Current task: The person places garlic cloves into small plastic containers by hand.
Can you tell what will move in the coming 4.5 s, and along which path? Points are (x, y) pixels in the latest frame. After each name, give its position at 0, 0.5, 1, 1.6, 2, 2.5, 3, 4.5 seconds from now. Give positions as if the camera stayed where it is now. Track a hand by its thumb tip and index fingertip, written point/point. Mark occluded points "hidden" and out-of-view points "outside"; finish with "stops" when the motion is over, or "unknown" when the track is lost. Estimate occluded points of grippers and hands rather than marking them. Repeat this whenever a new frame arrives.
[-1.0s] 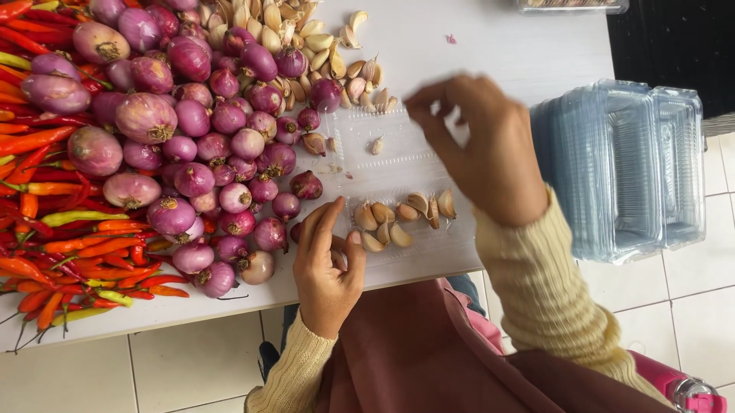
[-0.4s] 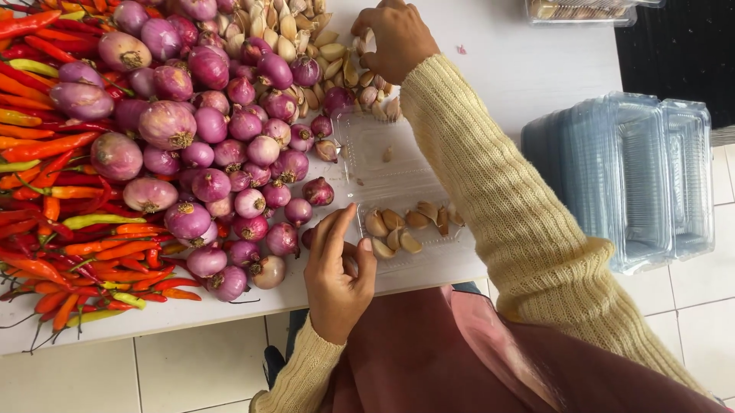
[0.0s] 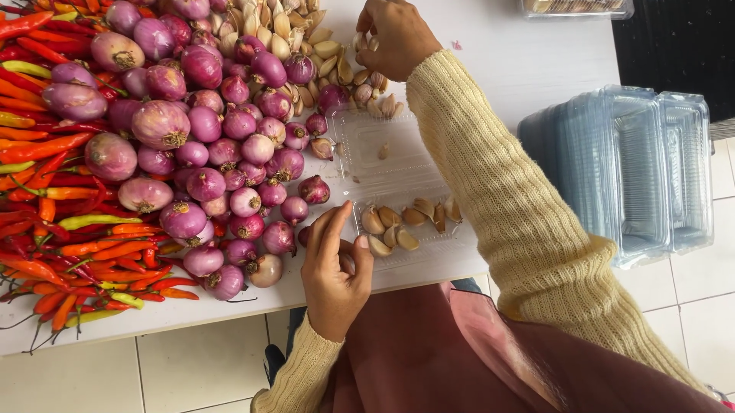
pale garlic clove: (361, 42) (370, 48) (421, 233) (422, 239) stops
curved cream garlic clove: (384, 51) (384, 51) (384, 51) (384, 51) (384, 51) (398, 48) hidden (446, 231)
right hand: (364, 57)/(365, 37) (367, 61)/(374, 41) (432, 240)/(425, 233) (421, 157)/(421, 150) (387, 47)/(366, 25) (400, 44)/(398, 40) (450, 209)/(427, 199) (375, 72)/(388, 69)

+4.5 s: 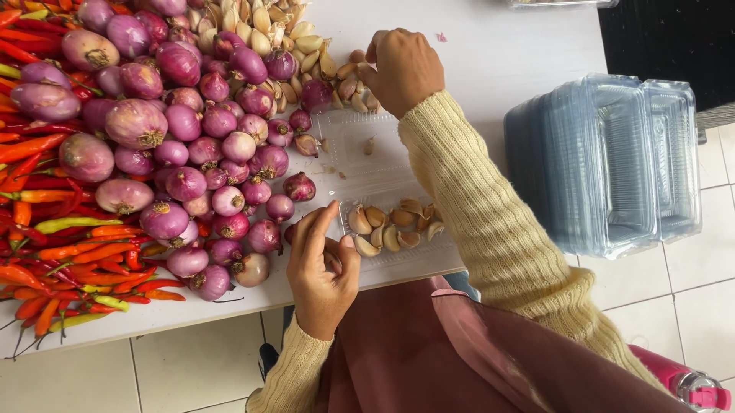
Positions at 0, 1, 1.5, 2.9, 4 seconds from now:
tan garlic clove: (364, 71) (453, 220) (450, 229) stops
small brownish garlic clove: (357, 56) (357, 56) (357, 56) (384, 55) (391, 204)
right hand: (361, 68)/(375, 65) (454, 224)/(454, 216) (455, 221)/(460, 219) (387, 57)/(379, 49) (392, 157)/(397, 154)

